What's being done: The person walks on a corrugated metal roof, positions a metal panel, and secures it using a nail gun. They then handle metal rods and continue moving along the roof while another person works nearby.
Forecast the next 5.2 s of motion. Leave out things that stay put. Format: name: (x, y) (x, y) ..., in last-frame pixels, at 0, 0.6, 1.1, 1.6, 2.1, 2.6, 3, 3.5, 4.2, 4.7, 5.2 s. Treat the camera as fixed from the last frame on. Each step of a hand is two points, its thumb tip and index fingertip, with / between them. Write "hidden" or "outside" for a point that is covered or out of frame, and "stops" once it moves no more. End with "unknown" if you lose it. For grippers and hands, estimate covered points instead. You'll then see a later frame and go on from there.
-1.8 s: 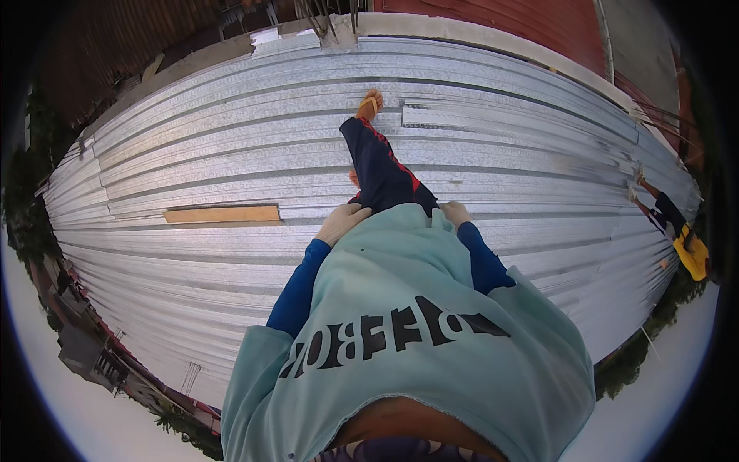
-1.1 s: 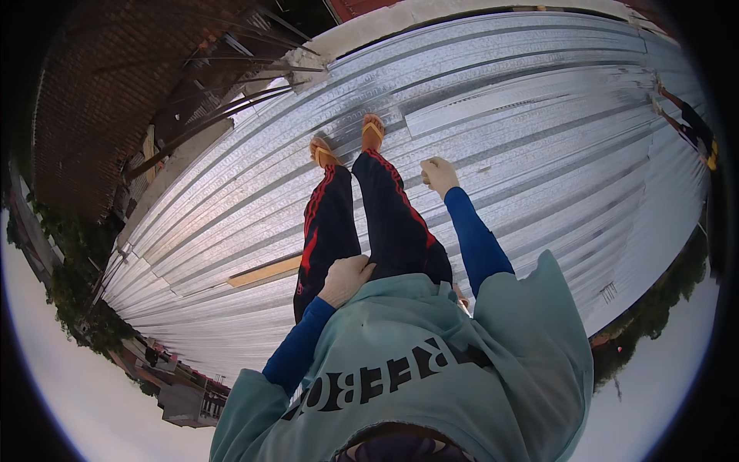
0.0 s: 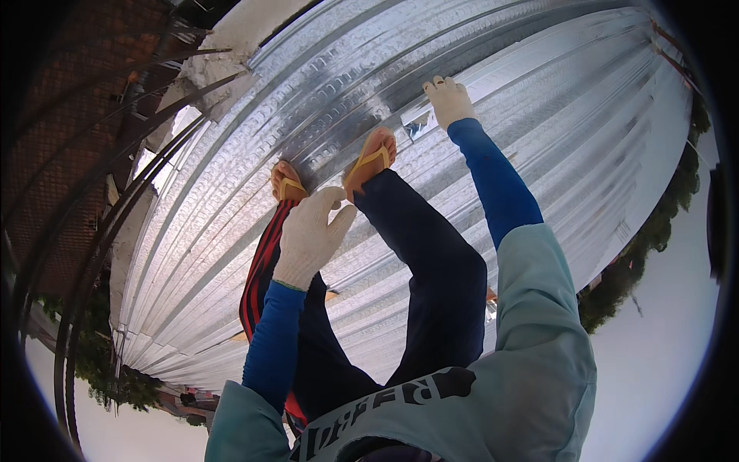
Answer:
long narrow corrugated metal panel: (525, 59) (528, 66) (563, 68) (619, 75) (682, 89) hidden hidden hidden hidden hidden hidden
left hand: (351, 211)/(342, 198) (363, 213)/(353, 202) (379, 242)/(370, 233) (461, 255)/(427, 202) (575, 310)/(519, 305) unknown
right hand: (435, 103)/(432, 92) (438, 101)/(438, 101) (468, 129)/(465, 128) (587, 156)/(583, 150) unknown

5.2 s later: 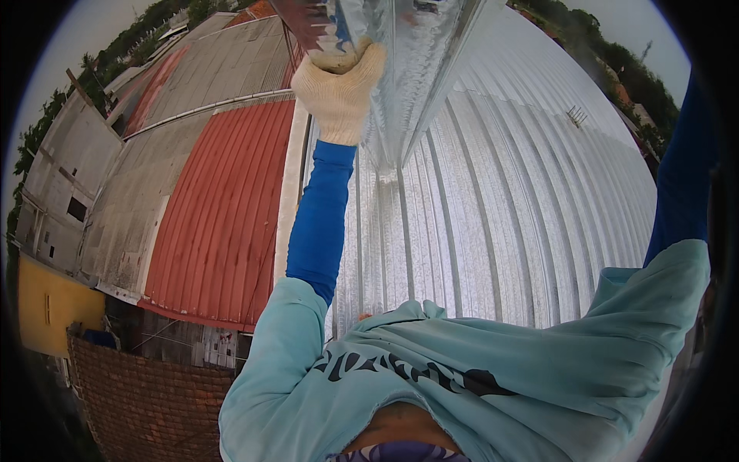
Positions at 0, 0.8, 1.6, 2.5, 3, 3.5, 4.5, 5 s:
long narrow corrugated metal panel: (404, 64) (284, 134) (225, 164) (328, 161) (318, 253) (302, 324) (287, 302) (288, 293)
left hand: (378, 46)/(363, 53) outside (224, 297)/(158, 290) (298, 321)/(273, 325) (315, 412)/(287, 420) outside (283, 426)/(249, 433) (281, 411)/(241, 411)

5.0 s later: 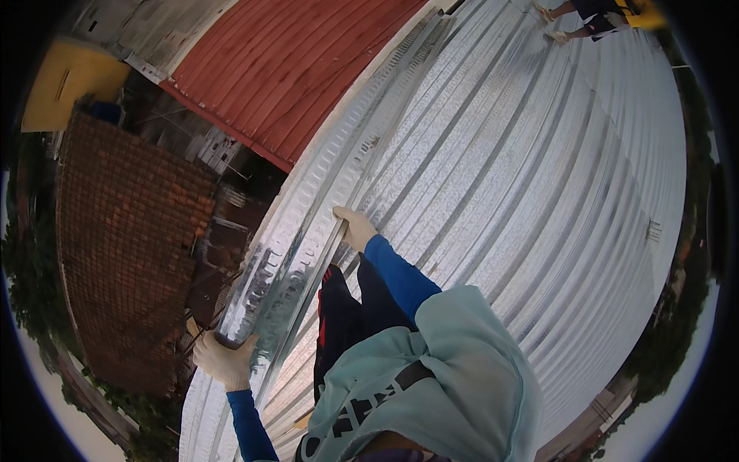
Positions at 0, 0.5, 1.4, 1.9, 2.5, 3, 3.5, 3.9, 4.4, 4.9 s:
long narrow corrugated metal panel: (321, 196) (327, 197) (324, 197) (327, 186) (331, 162) (331, 165) (329, 164) (329, 159) (329, 160) (340, 147)
left hand: (249, 338)/(206, 328) (265, 326)/(242, 330) (273, 308)/(263, 312) (278, 277)/(270, 277) (282, 244)/(274, 245) (284, 242)/(275, 243) (283, 238)/(274, 240) (284, 235)/(276, 237) (284, 237)/(279, 239) (305, 239)/(289, 230)
right hand: (337, 208)/(333, 213) (342, 217)/(340, 220) (334, 213)/(330, 216) (340, 191)/(334, 193) (343, 166)/(337, 169) (343, 165)/(338, 168) (336, 175)/(336, 169) (338, 163)/(342, 154) (338, 166)/(341, 156) (358, 163)/(369, 145)

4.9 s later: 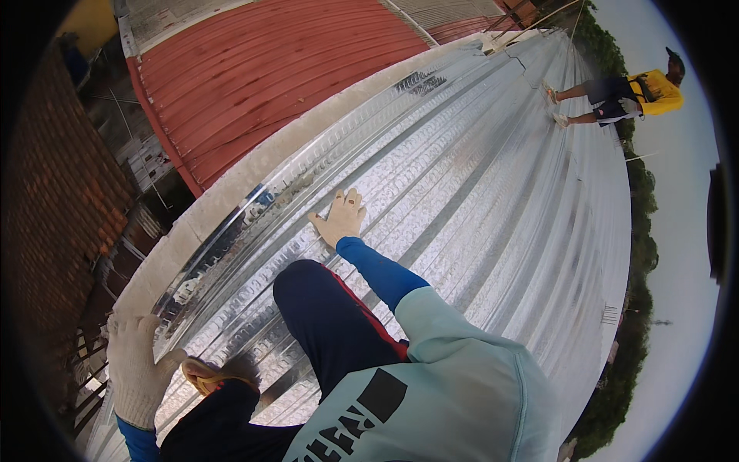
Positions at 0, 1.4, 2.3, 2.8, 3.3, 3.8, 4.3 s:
left hand: (183, 355)/(152, 324) (307, 337)/(290, 319) (309, 323)/(295, 308) (296, 309)/(281, 294) (302, 304)/(288, 286) (301, 299)/(287, 284) (315, 325)/(313, 309)
right hand: (309, 217)/(336, 192) (327, 211)/(325, 193) (332, 212)/(339, 195) (328, 212)/(334, 194) (336, 212)/(340, 195) (341, 213)/(347, 195) unknown

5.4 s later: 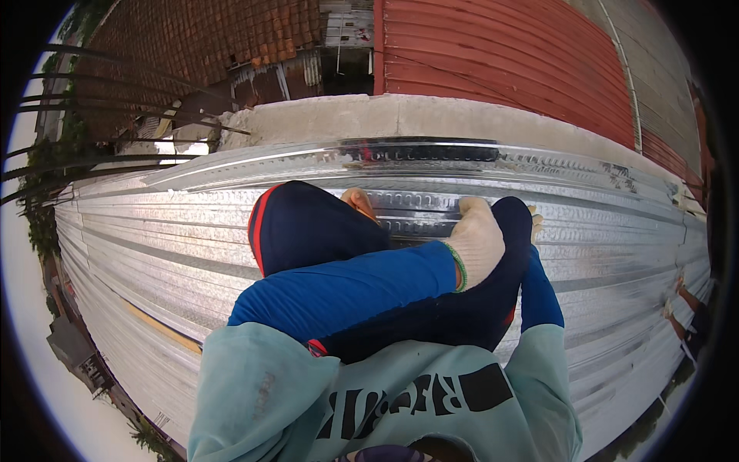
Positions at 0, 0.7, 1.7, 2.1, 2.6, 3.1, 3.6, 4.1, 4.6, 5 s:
long narrow corrugated metal panel: (462, 157) (528, 165) (538, 159) (538, 159) (538, 163) (545, 166) stops
left hand: (470, 256)/(472, 244) (429, 162)/(422, 119) (435, 151)/(415, 141) (442, 142)/(418, 135) (465, 143)/(443, 133) (482, 144)/(456, 135) (484, 144)/(459, 133) (475, 156)/(462, 131) (479, 198)/(486, 156) (468, 228)/(466, 196)

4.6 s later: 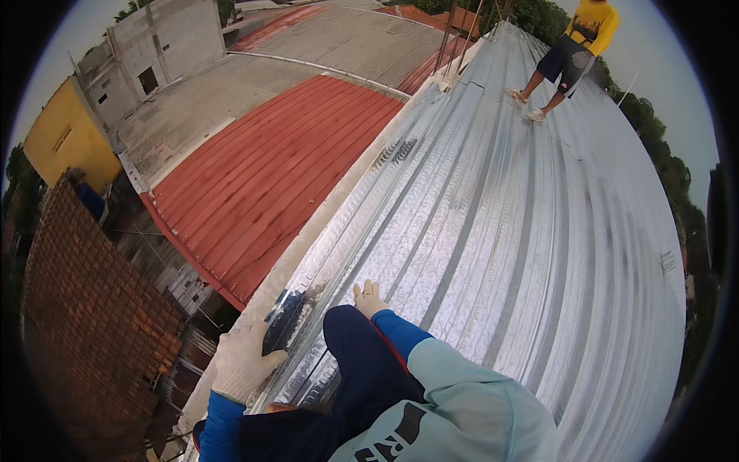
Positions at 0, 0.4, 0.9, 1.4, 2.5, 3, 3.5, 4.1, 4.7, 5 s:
left hand: (283, 356)/(262, 333) (307, 370)/(287, 358) (305, 355)/(286, 344) (316, 348)/(306, 341) (312, 369)/(296, 356) (317, 369)/(300, 356) (317, 376)/(299, 363) stops
right hand: (354, 303)/(354, 286) (359, 302)/(355, 284) (367, 303)/(359, 286) (372, 294)/(371, 275) (357, 299)/(357, 280) stops

